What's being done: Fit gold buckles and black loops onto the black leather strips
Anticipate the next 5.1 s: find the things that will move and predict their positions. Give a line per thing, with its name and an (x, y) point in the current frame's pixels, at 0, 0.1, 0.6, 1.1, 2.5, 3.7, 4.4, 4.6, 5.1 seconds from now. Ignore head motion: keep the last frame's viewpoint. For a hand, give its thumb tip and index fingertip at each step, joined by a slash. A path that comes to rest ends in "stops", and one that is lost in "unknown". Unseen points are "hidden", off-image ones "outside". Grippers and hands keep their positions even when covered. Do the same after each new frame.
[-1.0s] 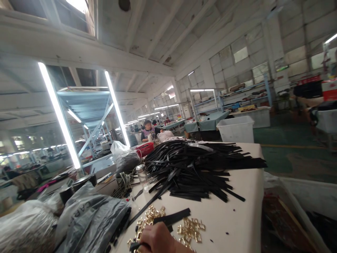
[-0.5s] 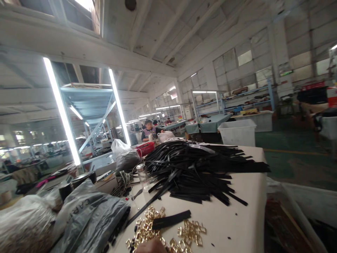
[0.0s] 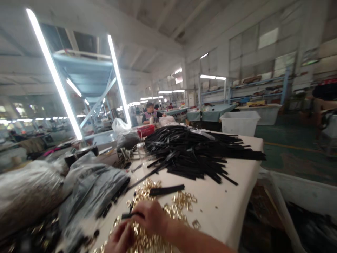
black leather strip: (132, 215) (133, 207) (135, 210) (133, 218) (134, 215) (135, 220) (135, 220) (136, 220) (130, 221)
left hand: (133, 221)/(131, 220) (128, 224)/(126, 222) (128, 222)/(122, 224) (134, 223)/(128, 223) (122, 220)/(121, 220) (127, 227)/(126, 219) (128, 223)/(123, 225) (125, 224)/(121, 226) (127, 222)/(123, 223)
right hand: (133, 218)/(131, 216) (134, 213)/(134, 212) (131, 216)/(131, 216) (130, 224)/(129, 223) (134, 218)/(137, 222) (138, 223)/(135, 225) (134, 224)/(133, 225) (137, 225)/(135, 227) (134, 224)/(132, 228)

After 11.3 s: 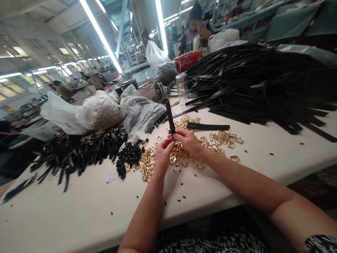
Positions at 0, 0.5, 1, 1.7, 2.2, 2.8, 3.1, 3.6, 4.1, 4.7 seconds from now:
black leather strip: (170, 118) (175, 118) (174, 120) (165, 127) (163, 131) (162, 134) (164, 136) stops
gold buckle: (173, 136) (178, 130) (179, 129) hidden hidden hidden hidden hidden hidden hidden
small black loop: hidden hidden (156, 127) (166, 138) (166, 138) (169, 140) (169, 142) stops
left hand: (174, 142)/(172, 139) (150, 133)/(149, 133) (157, 128)/(154, 131) (165, 139)/(162, 141) (165, 140)/(161, 140) (167, 142)/(165, 139) (166, 142)/(166, 140) (167, 144)/(165, 140) (168, 144)/(167, 141) (169, 145)/(168, 141)
right hand: (172, 134)/(171, 136) (177, 128)/(179, 131) (176, 129)/(179, 133) (170, 139)/(173, 141) (169, 142)/(173, 144) (173, 143)/(176, 145) (173, 145)/(175, 147) (173, 145)/(175, 147) (176, 145)/(178, 146) (176, 145)/(177, 147)

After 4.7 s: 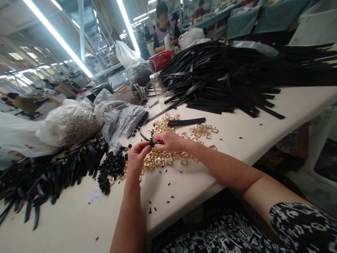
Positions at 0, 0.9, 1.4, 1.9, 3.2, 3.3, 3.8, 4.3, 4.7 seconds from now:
black leather strip: (146, 139) (146, 136) (145, 135) (141, 138) (136, 143) (141, 144) (137, 144) stops
right hand: (158, 146)/(160, 147) (152, 143)/(158, 147) (151, 145)/(155, 147) (152, 146)/(154, 148) (153, 144)/(153, 147) (152, 145)/(152, 147) (154, 143)/(155, 145) (155, 145)/(154, 146) (154, 143)/(157, 146)

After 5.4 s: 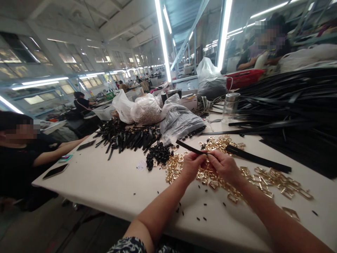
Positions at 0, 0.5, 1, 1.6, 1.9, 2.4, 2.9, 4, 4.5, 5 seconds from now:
black leather strip: (192, 148) (184, 149) hidden hidden hidden hidden hidden hidden hidden hidden
black leather strip: (257, 161) (257, 161) (257, 161) (242, 153) (215, 155) (203, 163) (202, 165) (207, 165) (211, 158) (205, 162)
small black loop: hidden hidden hidden hidden hidden hidden hidden (199, 162) (202, 155) (197, 161)
left hand: (204, 155)/(205, 152) (193, 153)/(193, 151) (136, 131)/(139, 133) (186, 155)/(183, 148) (190, 157)/(189, 152) (196, 162)/(193, 155) (184, 154)/(183, 147) (196, 163)/(197, 161) (185, 158)/(190, 170) (194, 159)/(194, 164)
right hand: (206, 155)/(203, 156) (204, 156)/(199, 153) (246, 142)/(242, 137) (237, 152)/(236, 153) (215, 151)/(209, 148) (203, 159)/(199, 159) (206, 172)/(208, 173) (200, 164)/(200, 165) (207, 158)/(207, 160) (199, 163)/(198, 160)

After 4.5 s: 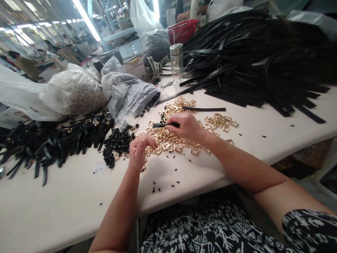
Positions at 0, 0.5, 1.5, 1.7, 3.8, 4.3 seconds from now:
black leather strip: (171, 124) (165, 132) (171, 123) (171, 124) (166, 133) (176, 117)
small black loop: (162, 125) (159, 133) hidden hidden hidden hidden
gold buckle: hidden (155, 135) (163, 120) (164, 120) hidden hidden
left hand: (142, 138)/(153, 147) (155, 133)/(157, 138) (134, 134)/(130, 137) (132, 134)/(130, 134) (161, 135)/(158, 133) (147, 140)/(146, 138)
right hand: (167, 126)/(168, 128) (160, 135)/(160, 132) (168, 123)/(172, 125) (167, 124)/(171, 126) (162, 138)/(166, 133) (172, 117)/(173, 117)

